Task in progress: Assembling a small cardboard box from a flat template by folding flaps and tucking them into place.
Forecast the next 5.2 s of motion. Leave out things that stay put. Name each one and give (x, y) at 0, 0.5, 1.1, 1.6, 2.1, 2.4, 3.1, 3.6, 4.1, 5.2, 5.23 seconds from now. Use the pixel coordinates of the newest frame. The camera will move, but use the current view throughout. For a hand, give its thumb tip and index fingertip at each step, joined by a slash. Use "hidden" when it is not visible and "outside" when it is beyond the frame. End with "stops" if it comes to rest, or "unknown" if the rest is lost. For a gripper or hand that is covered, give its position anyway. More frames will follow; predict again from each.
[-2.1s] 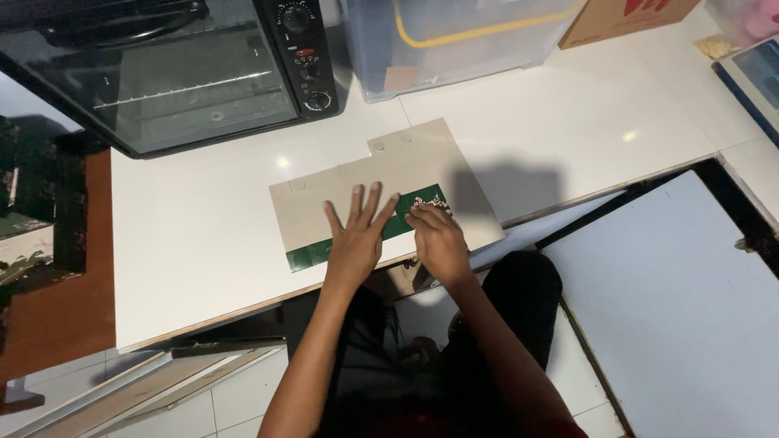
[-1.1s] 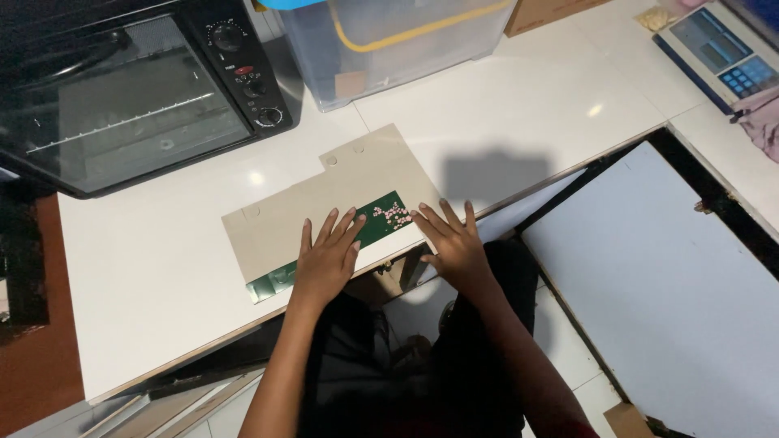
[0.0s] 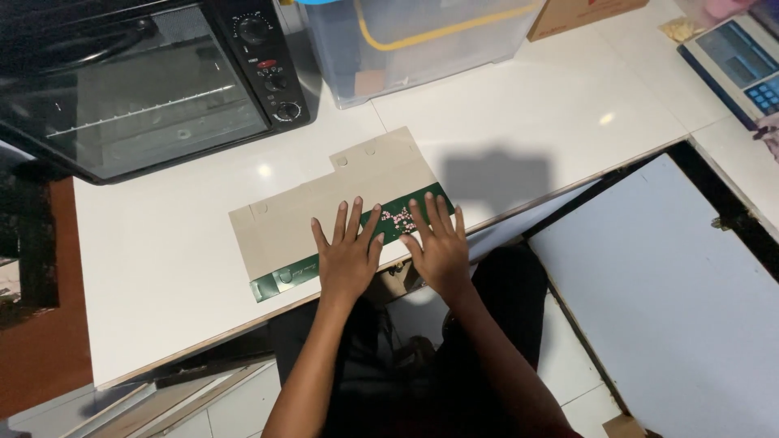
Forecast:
green and beige cardboard box template: (341, 213) (341, 215) (336, 208) (418, 177) (424, 169) (422, 169) (418, 175) (427, 180) (425, 180) (415, 189) (414, 191)
left hand: (383, 234)/(380, 208) (348, 281)/(338, 244) (302, 268)/(299, 251) (337, 193)/(329, 161) (341, 188)/(341, 187) (335, 172)/(331, 166) (341, 187)/(336, 160) (352, 197)/(358, 188) (356, 204)/(370, 187) (345, 207)/(343, 206) (345, 205)/(342, 207)
right hand: (398, 237)/(410, 203) (395, 239)/(398, 208) (378, 236)/(393, 198) (471, 183)/(481, 166) (477, 182)/(484, 161) (476, 183)/(478, 164) (476, 184)/(477, 169) (393, 191)/(388, 166) (367, 204)/(370, 193) (410, 217)/(455, 174) (407, 220)/(451, 176)

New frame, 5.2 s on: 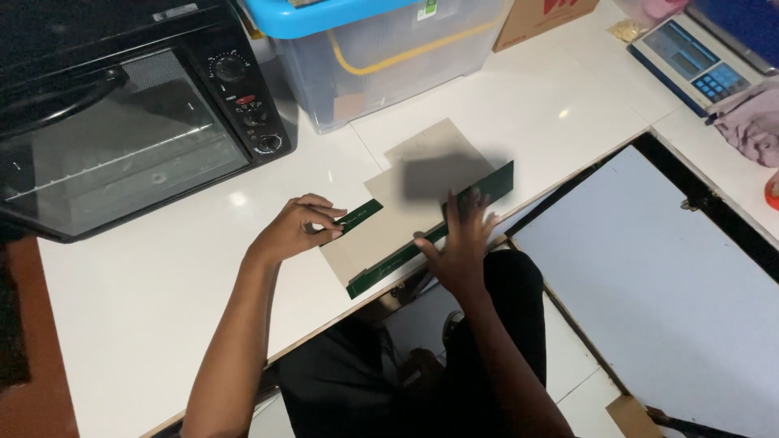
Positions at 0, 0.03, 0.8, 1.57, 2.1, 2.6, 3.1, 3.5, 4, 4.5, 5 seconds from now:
green and beige cardboard box template: (410, 209) (409, 211) (407, 212) (404, 210) (405, 211) (385, 226) (355, 240) (354, 242) (348, 240) (351, 246) (352, 249)
left hand: (341, 235)/(338, 234) (341, 233)/(338, 235) (381, 209)/(371, 180) (376, 212)/(359, 185) (407, 228)/(403, 196) (387, 231)/(390, 204) (400, 207)/(393, 180) (388, 188)/(372, 163) (367, 189)/(366, 163) (403, 200)/(396, 209) (411, 228)/(396, 197)
right hand: (409, 238)/(448, 191) (405, 241)/(443, 192) (433, 226)/(499, 183) (428, 224)/(438, 190) (428, 226)/(434, 193) (405, 249)/(416, 211) (381, 267)/(393, 241) (384, 266)/(391, 234) (410, 233)/(415, 216) (394, 214)/(397, 188) (402, 225)/(395, 209)

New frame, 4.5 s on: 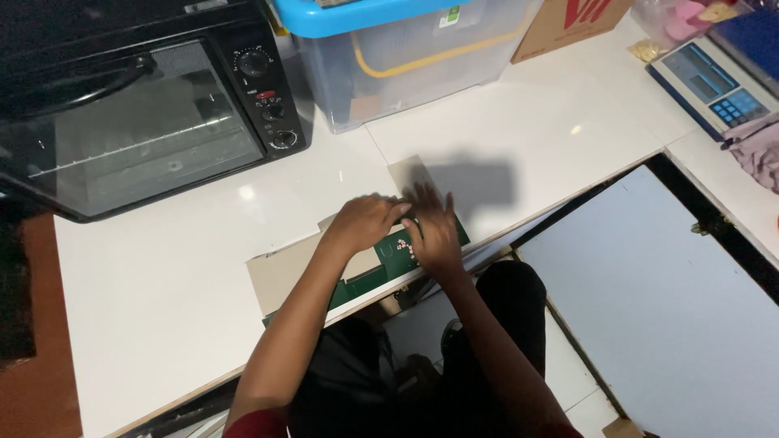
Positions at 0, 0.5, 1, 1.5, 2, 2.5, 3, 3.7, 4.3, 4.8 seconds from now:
green and beige cardboard box template: (355, 247) (357, 250) (362, 248) (360, 250) (362, 248) (357, 255) (356, 258) (390, 249) (370, 254) (364, 256)
left hand: (410, 205)/(403, 213) (416, 233)/(404, 202) (422, 231)/(410, 203) (441, 235)/(429, 205) (445, 239)/(429, 216) (438, 239)/(408, 203) (438, 242)/(421, 207) (425, 308)/(448, 288) (349, 312)/(353, 290) (371, 318)/(337, 290)
right hand: (400, 219)/(405, 193) (408, 230)/(401, 214) (429, 233)/(437, 202) (437, 240)/(430, 205) (402, 169)/(400, 150) (422, 232)/(415, 207) (425, 251)/(421, 218) (443, 318)/(455, 273) (436, 315)/(440, 310) (407, 320)/(404, 310)

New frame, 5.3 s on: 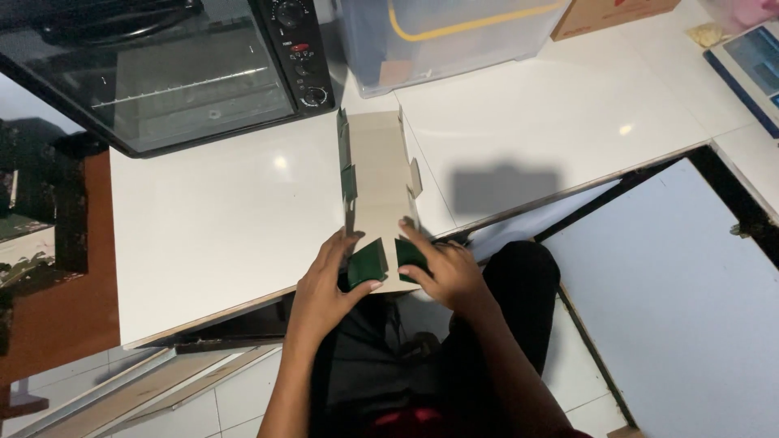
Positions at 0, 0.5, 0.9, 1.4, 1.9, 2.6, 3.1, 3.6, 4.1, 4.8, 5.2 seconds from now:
green and beige cardboard box template: (380, 204) (381, 194) (376, 190) (379, 192) (383, 196) (381, 192) (388, 187) (374, 180) (368, 186) stops
left hand: (386, 283)/(360, 238) (356, 218)/(339, 229) (333, 232)/(331, 214) (365, 246)/(353, 219) (368, 255)/(354, 223) (370, 253)/(366, 248) (360, 250)/(355, 228) (307, 228)/(308, 189) (379, 252)/(371, 242) (383, 236)/(378, 242) (382, 235)/(378, 247)
right hand: (403, 269)/(402, 225) (379, 282)/(383, 261) (355, 255)/(338, 237) (371, 272)/(374, 239) (381, 268)/(384, 241) (374, 270)/(374, 247) (440, 243)/(443, 228) (416, 258)/(409, 237) (401, 266)/(408, 241) (391, 249)/(396, 224) (385, 246)/(391, 221)

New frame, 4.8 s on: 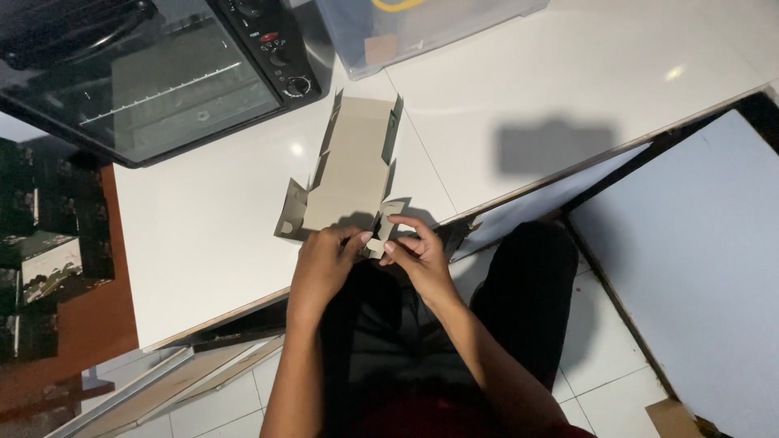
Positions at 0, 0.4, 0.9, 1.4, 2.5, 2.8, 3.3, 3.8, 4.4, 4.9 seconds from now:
green and beige cardboard box template: (349, 176) (352, 176) (355, 172) (356, 170) (360, 171) (375, 169) (386, 166) (373, 190) (349, 189) (343, 182)
left hand: (370, 235)/(368, 241) (369, 234)/(368, 245) (366, 221)/(375, 223) (367, 247)/(368, 229) (385, 234)/(385, 233) (397, 241)/(398, 231) (360, 204)/(331, 182) (337, 216)/(302, 180) (328, 190)/(296, 175) (353, 132)/(345, 119)
right hand: (385, 245)/(390, 217) (377, 243)/(384, 215) (376, 226)/(374, 211) (379, 226)/(378, 209) (393, 222)/(381, 216) (400, 229)/(395, 218) (427, 210)/(433, 159) (420, 215)/(436, 163) (410, 207)/(374, 151) (375, 219)/(370, 166)

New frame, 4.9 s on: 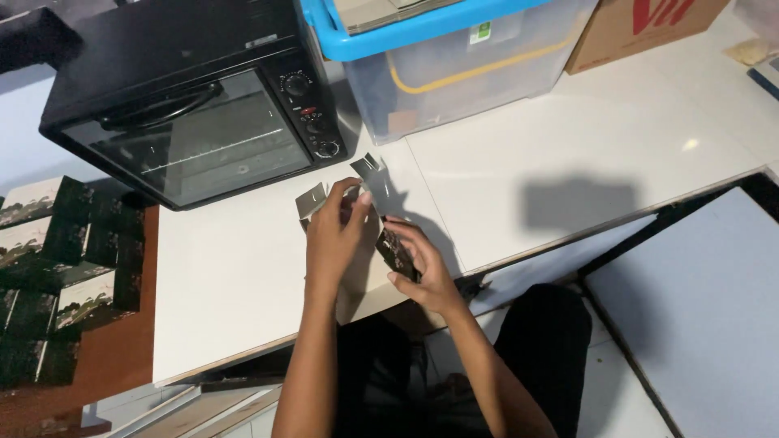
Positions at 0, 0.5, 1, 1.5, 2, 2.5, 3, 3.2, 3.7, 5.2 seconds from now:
green and beige cardboard box template: (359, 237) (363, 230) (364, 235) (368, 231) (361, 238) (348, 246) (347, 248) (349, 250) (343, 249) (368, 231)
left hand: (371, 195)/(365, 184) (375, 233)/(368, 230) (399, 253)/(401, 239) (405, 253)/(407, 242) (390, 255)/(394, 246) (378, 259)/(381, 249) (373, 257)/(378, 253) (377, 261)/(378, 250) (370, 260)/(375, 239) (308, 246)/(313, 240)
right hand: (386, 273)/(385, 225) (413, 247)/(411, 218) (411, 249)/(411, 236) (414, 247)/(417, 237) (408, 247)/(409, 248) (395, 257)/(394, 259) (393, 258)/(395, 258) (394, 253)/(397, 250) (375, 265)/(378, 244) (404, 248)/(389, 235)

